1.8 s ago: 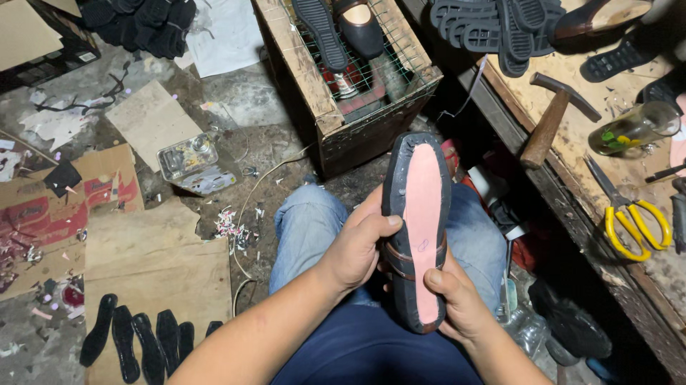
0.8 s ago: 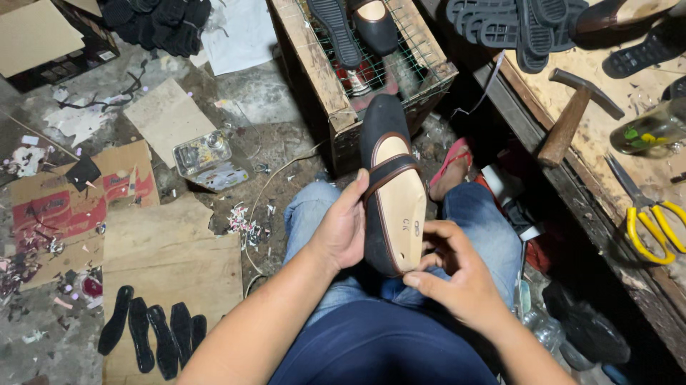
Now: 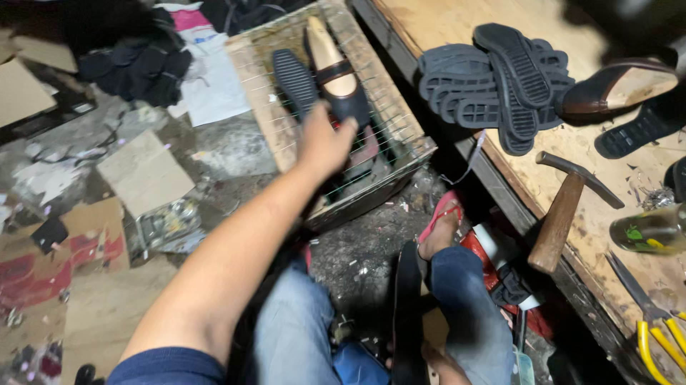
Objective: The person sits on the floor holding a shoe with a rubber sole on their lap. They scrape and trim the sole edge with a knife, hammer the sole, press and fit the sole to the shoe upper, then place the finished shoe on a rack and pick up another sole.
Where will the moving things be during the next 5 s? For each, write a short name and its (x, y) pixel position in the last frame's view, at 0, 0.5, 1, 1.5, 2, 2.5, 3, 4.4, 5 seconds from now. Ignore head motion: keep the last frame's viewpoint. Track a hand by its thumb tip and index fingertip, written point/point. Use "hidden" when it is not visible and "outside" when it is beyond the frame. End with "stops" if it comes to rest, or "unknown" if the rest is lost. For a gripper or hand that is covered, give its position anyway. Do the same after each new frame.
black shoe with brown strap on a last: (418, 315) (407, 310) (359, 101) (317, 75) (329, 92) stops
black shoe with brown strap on a last: (336, 73) (319, 71) (276, 310) (264, 301) (259, 297) (269, 287) (274, 287) (352, 380) (202, 371)
black ribbed rubber sole: (297, 86) (297, 86) (297, 86) (297, 86) (297, 86) (297, 86) (297, 86) (297, 86) (287, 102)
black ribbed rubber sole: (641, 126) (641, 126) (641, 126) (641, 126) (641, 126) (629, 133) (652, 128) (439, 298) (269, 315)
left hand: (361, 113)/(336, 97) (315, 20)/(311, 21) (227, 271)/(269, 251) (216, 260)/(251, 255) (225, 263)/(270, 261) (250, 260)/(291, 268) (254, 254)/(294, 261) outside/(342, 384) (152, 335)/(206, 311)
right hand: (421, 336)/(390, 330) (421, 312)/(407, 310) (353, 135)/(365, 94) (291, 93)/(312, 55) (423, 162)/(432, 150) (568, 144)/(601, 139) (611, 112)/(647, 121) (396, 300)/(384, 285) (271, 138)/(283, 125)

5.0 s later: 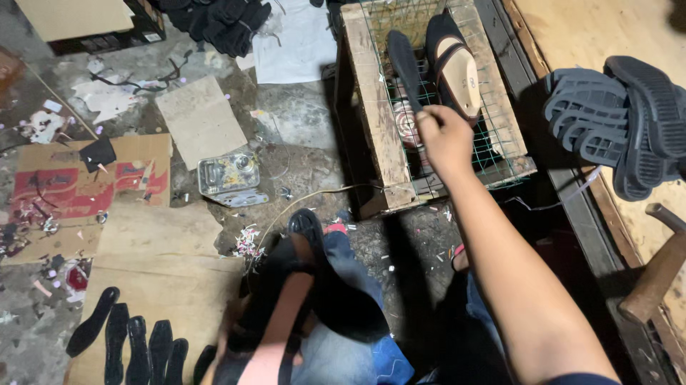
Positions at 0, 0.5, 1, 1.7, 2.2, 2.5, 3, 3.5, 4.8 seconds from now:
black shoe with brown strap on a last: (268, 321) (265, 343) (297, 335) (312, 307) (321, 316) (325, 349) outside outside outside
black ribbed rubber sole: (407, 75) (394, 182) (385, 179) (385, 179) (385, 179) (385, 179) (424, 247) outside outside
black ribbed rubber sole: (338, 283) (344, 295) (412, 237) (406, 81) (409, 79) (419, 103) stops
left hand: (273, 276)/(315, 265) (284, 250)/(330, 235) (298, 291)/(343, 287) (351, 274)/(356, 289) (311, 273)/(359, 282) (302, 306)/(355, 318) outside outside/(313, 321) outside
right hand: (415, 108)/(425, 97) (439, 237)/(413, 240) (445, 259)/(433, 242) (411, 127)/(408, 107) (419, 148)/(417, 123) (401, 230)/(427, 200) (444, 272)/(438, 241) outside outside

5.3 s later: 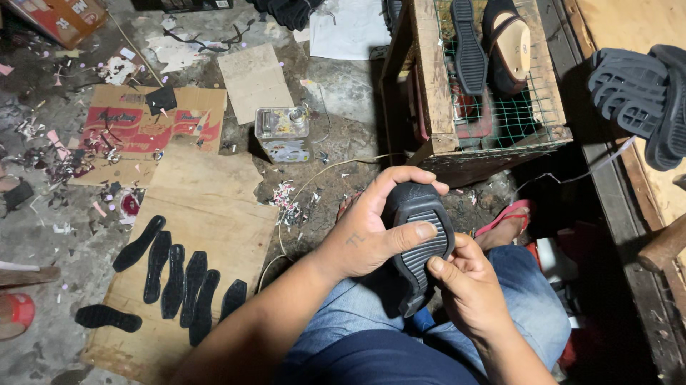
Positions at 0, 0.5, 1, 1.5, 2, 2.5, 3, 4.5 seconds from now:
black shoe with brown strap on a last: (407, 227) (407, 230) (404, 236) (375, 211) (364, 219) (364, 224) (454, 256) (526, 333)
black ribbed rubber sole: (418, 251) (418, 253) (417, 264) (390, 194) (368, 213) (353, 227) (454, 266) (526, 353)
left hand: (429, 231)/(429, 180) (424, 227)/(425, 183) (415, 222)/(417, 187) (350, 137)/(344, 128) (339, 163)/(332, 139) (332, 198)/(323, 168) (389, 250)/(382, 234) (491, 366)/(512, 333)
right hand: (436, 262)/(435, 240) (432, 262)/(430, 240) (429, 263)/(426, 242) (446, 233)/(428, 224) (416, 275)/(416, 253) (404, 289)/(404, 265) (519, 317)/(533, 292) (574, 378)/(579, 360)

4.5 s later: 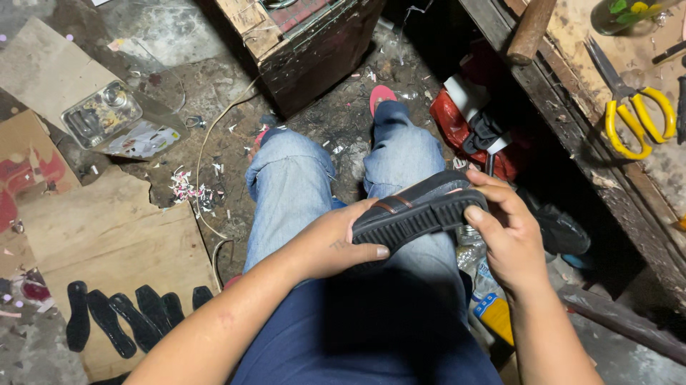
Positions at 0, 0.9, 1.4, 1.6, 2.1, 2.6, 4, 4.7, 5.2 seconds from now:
black shoe with brown strap on a last: (413, 201) (273, 220) (271, 219) (274, 222) (277, 208) (281, 209) (295, 195) (308, 190) (311, 192)
black ribbed rubber sole: (418, 221) (288, 248) (287, 248) (286, 248) (292, 233) (296, 236) (291, 221) (299, 218) (312, 216)
left hand: (385, 257)/(399, 209) (244, 146)/(292, 139) (248, 156)/(292, 148) (248, 158)/(292, 152) (290, 239)/(282, 157) (301, 242)/(281, 169) (269, 231)/(257, 186) (272, 218)/(259, 185) (269, 207)/(267, 181)
right hand: (472, 215)/(472, 195) (315, 243)/(299, 185) (323, 228)/(320, 190) (323, 225)/(322, 189) (328, 227)/(337, 193) (331, 234)/(338, 199) (286, 229)/(290, 206) (289, 222)/(295, 188) (343, 220)/(346, 185)

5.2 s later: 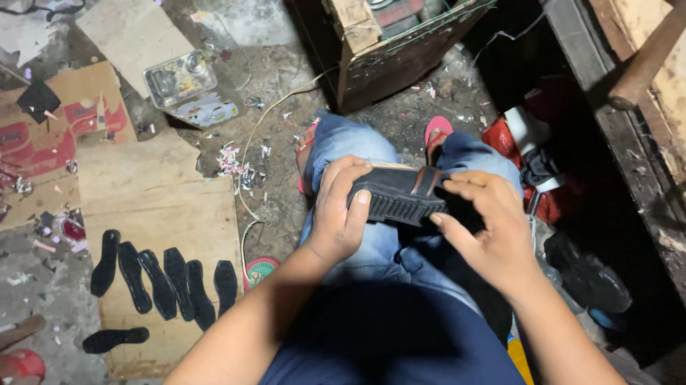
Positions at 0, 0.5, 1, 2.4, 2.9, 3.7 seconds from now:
black shoe with brown strap on a last: (409, 186) (420, 180) (418, 179) (416, 177) (448, 183) (456, 189)
black ribbed rubber sole: (405, 210) (413, 202) (408, 201) (409, 200) (447, 208) (458, 212)
left hand: (364, 192)/(365, 167) (376, 181)/(377, 159) (375, 184)/(380, 163) (395, 190)/(389, 165) (430, 206)/(429, 166) (424, 222)/(442, 160)
right hand: (435, 219)/(449, 186) (436, 209)/(449, 187) (433, 202)/(448, 178) (428, 205)/(449, 166) (457, 210)/(472, 184) (464, 230)/(508, 182)

